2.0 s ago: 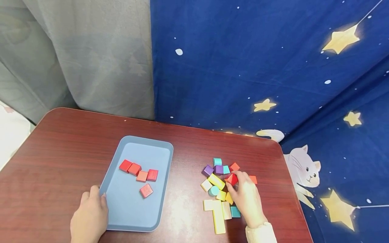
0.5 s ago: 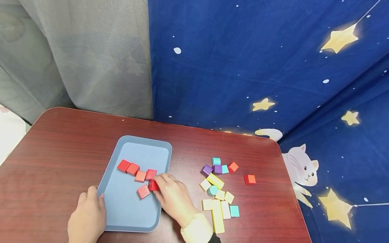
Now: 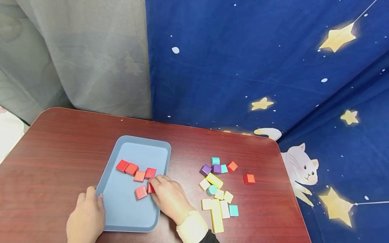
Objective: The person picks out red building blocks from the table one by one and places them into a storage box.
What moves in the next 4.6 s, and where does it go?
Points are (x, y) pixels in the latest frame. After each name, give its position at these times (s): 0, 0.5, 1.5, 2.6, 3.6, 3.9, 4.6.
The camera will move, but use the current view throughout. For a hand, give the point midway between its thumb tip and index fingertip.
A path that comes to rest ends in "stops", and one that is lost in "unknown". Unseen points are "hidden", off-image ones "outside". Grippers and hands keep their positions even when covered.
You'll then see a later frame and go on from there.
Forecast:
red cube block: (249, 179) (249, 179) (249, 179) hidden (249, 180) (249, 183) (238, 181)
right hand: (146, 188) (146, 188) (168, 176) (237, 181) (246, 182) (244, 184) (232, 182)

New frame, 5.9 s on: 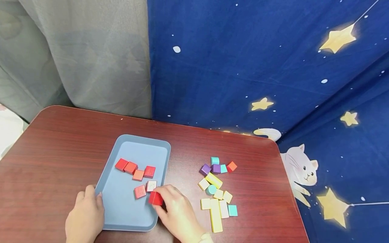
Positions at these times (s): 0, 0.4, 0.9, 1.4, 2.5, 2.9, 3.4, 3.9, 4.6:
red cube block: (156, 198) (148, 204) stops
red cube block: (232, 167) (232, 167) (232, 167) (232, 167) (232, 167) (232, 167) (230, 167) (231, 169) (234, 176)
right hand: (150, 199) (142, 204) (141, 205) (140, 203) (177, 185) (206, 175) (226, 171) (227, 172) (228, 176)

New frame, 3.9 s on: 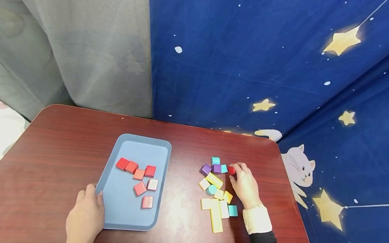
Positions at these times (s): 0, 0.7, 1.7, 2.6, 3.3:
red cube block: (232, 170) (234, 177) (175, 171) (153, 165) (152, 163)
right hand: (227, 172) (228, 176) (169, 171) (148, 164) (147, 163)

